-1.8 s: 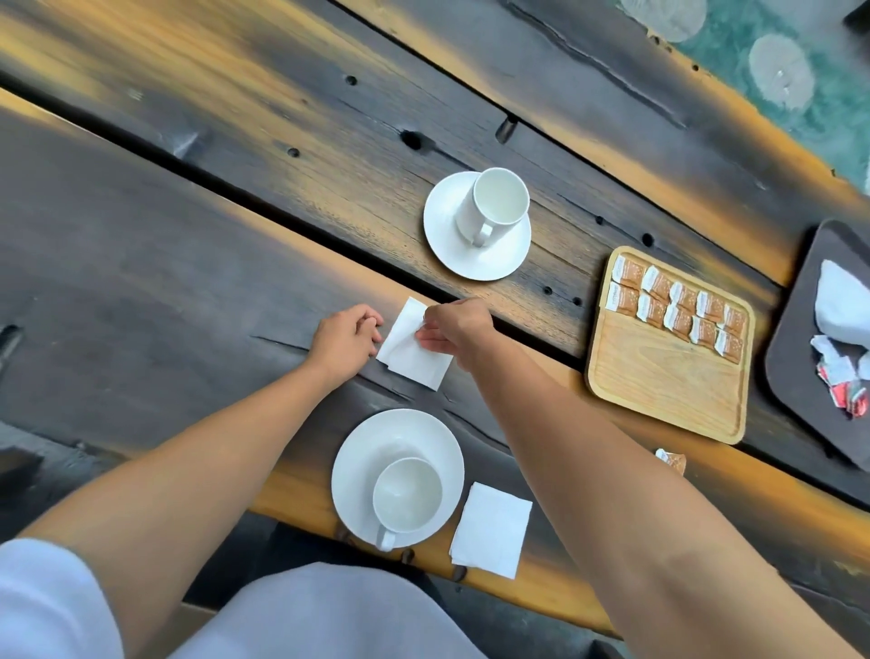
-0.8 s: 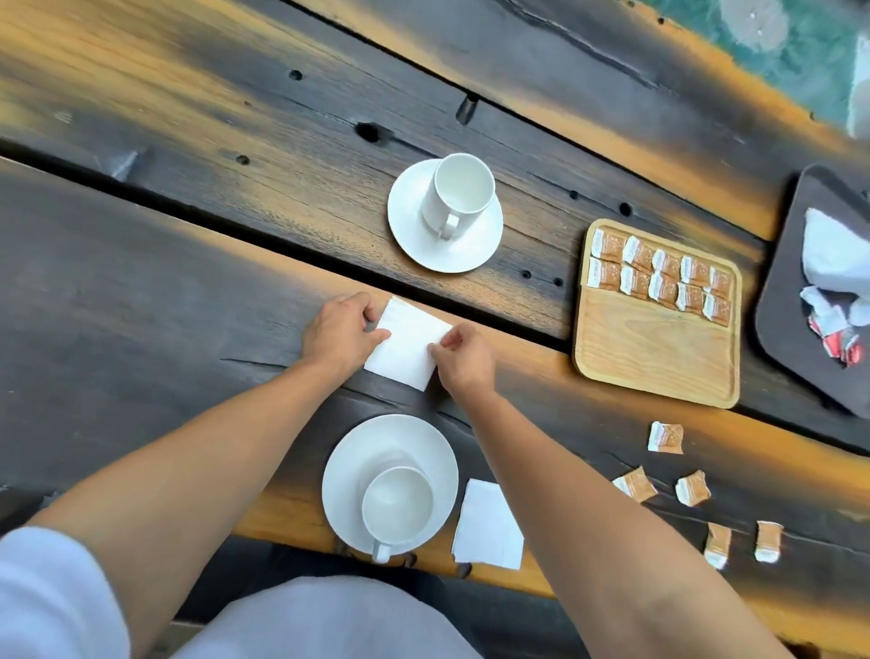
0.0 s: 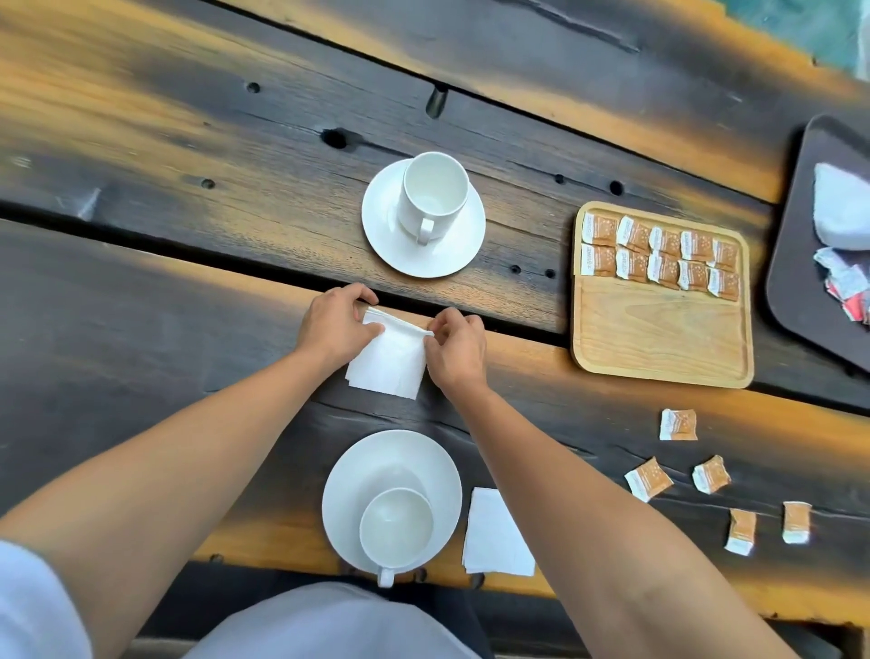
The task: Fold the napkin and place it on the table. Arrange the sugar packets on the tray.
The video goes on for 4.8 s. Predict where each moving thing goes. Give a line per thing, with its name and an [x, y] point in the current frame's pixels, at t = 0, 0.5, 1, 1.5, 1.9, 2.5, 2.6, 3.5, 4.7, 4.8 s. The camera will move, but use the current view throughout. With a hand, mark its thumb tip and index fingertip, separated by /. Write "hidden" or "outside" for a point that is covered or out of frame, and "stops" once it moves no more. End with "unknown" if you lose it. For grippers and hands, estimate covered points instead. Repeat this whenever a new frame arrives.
white paper napkin: [389, 355] [381, 324] [313, 221] [311, 204] [290, 193] stops
brown and white sugar packet: [648, 480] [648, 480] [648, 480] [648, 480] [648, 480] [648, 480] [648, 480] [669, 500] [637, 490] [636, 482]
left hand: [381, 326]/[376, 305] [373, 314]/[367, 303] [295, 205]/[289, 202] [293, 193]/[270, 187] [279, 229]/[254, 220] [519, 438]/[515, 431] [575, 473]/[571, 464] [623, 512]/[620, 488] [630, 448]/[658, 476] [629, 446]/[657, 468]
right hand: [435, 336]/[432, 330] [414, 305]/[422, 296] [339, 246]/[345, 237] [336, 235]/[337, 224] [357, 259]/[355, 249] [588, 455]/[572, 432] [652, 490]/[633, 466] [682, 504]/[664, 478] [694, 442]/[692, 422] [695, 437]/[698, 416]

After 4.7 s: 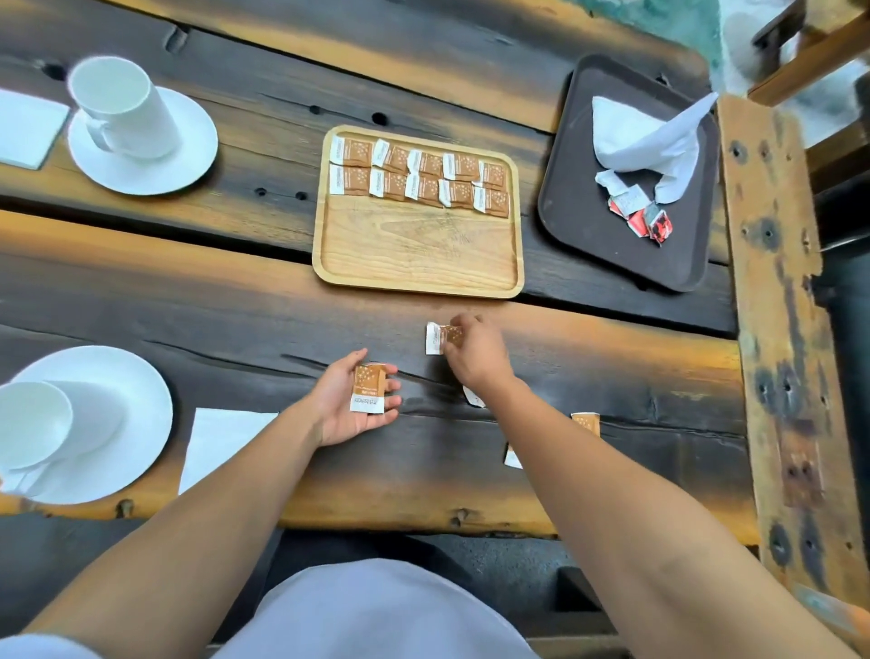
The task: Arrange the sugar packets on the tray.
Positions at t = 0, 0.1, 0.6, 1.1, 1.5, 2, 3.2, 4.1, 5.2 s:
brown and white sugar packet: [368, 389] [369, 381] [360, 365] [370, 390] hidden hidden hidden hidden hidden
brown and white sugar packet: [442, 338] [448, 336] [434, 338] [391, 394] [388, 415] [387, 400] [443, 428] hidden hidden
brown and white sugar packet: [474, 395] [474, 395] [474, 395] [474, 395] [474, 395] [470, 389] [491, 430] [468, 448] hidden
left hand: [370, 351]/[396, 374] [371, 350]/[397, 367] [362, 332]/[387, 352] [380, 343]/[419, 379] [387, 352]/[421, 394] [398, 344]/[423, 399] [443, 377]/[478, 415] [474, 400]/[494, 434] [529, 397]/[537, 440]
right hand: [445, 343]/[452, 328] [452, 340]/[463, 324] [449, 341]/[444, 332] [401, 378]/[384, 377] [393, 398]/[381, 386] [468, 383]/[470, 382] [499, 427]/[497, 425] [533, 441]/[532, 419] [544, 410]/[536, 402]

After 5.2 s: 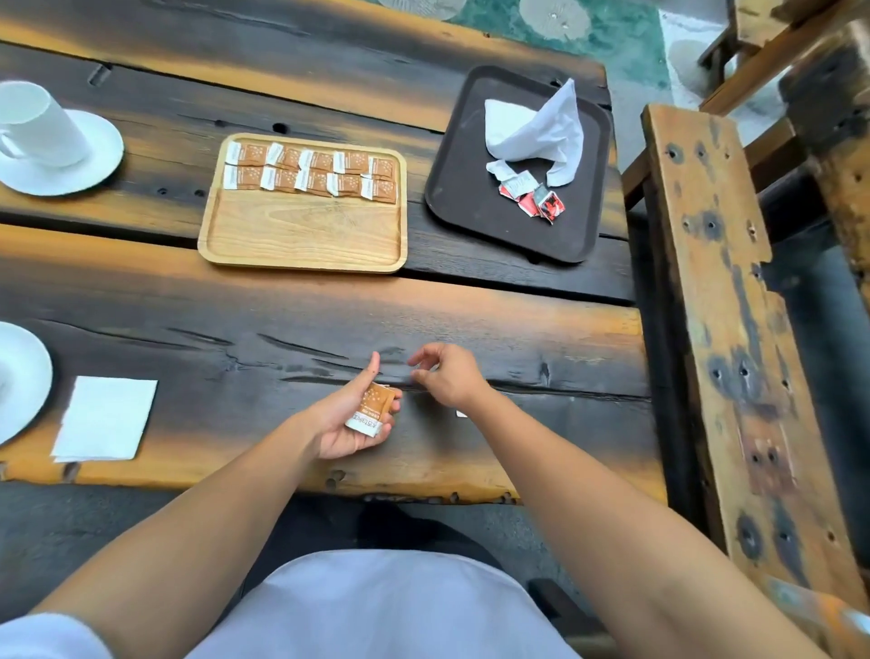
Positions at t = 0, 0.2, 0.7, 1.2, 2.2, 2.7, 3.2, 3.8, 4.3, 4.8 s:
brown and white sugar packet: hidden hidden hidden hidden hidden hidden [273, 228] [293, 231] [314, 233] [314, 232]
brown and white sugar packet: [372, 408] [389, 414] [391, 418] hidden hidden hidden [295, 240] [334, 241] [347, 247] [346, 239]
brown and white sugar packet: [462, 412] [477, 398] [472, 407] [372, 387] [346, 355] [315, 244] [315, 236] [352, 236] [367, 241] [365, 237]
left hand: [385, 354]/[401, 399] [404, 366]/[417, 404] [407, 374]/[416, 405] [365, 341]/[402, 380] [330, 367]/[347, 352] [285, 236]/[280, 238] [266, 227]/[261, 234] [275, 236]/[259, 211] [305, 246]/[305, 217] [307, 242]/[308, 218]
right hand: [415, 374]/[411, 367] [491, 397]/[478, 381] [475, 411]/[478, 400] [377, 394]/[388, 382] [345, 350]/[353, 342] [308, 243]/[317, 236] [308, 236]/[310, 227] [348, 235]/[350, 229] [363, 239]/[364, 233] [364, 236]/[363, 226]

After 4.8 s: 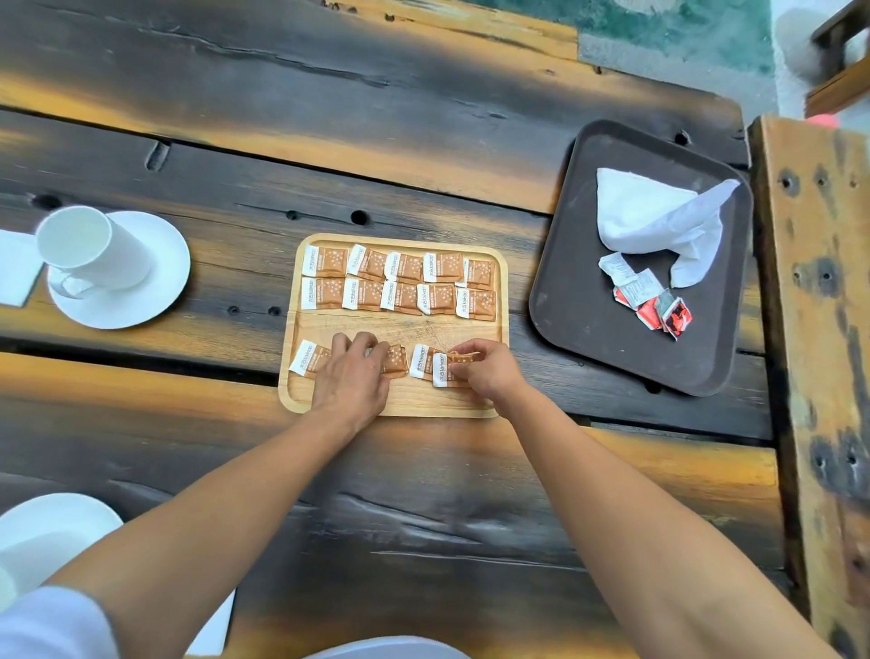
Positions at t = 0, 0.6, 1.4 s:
brown and white sugar packet: [453, 370] [458, 369] [477, 368]
left hand: [385, 377]/[384, 342] [408, 368]/[409, 344] [351, 371]/[366, 347]
right hand: [451, 367]/[449, 355] [464, 367]/[459, 352] [487, 361]/[501, 354]

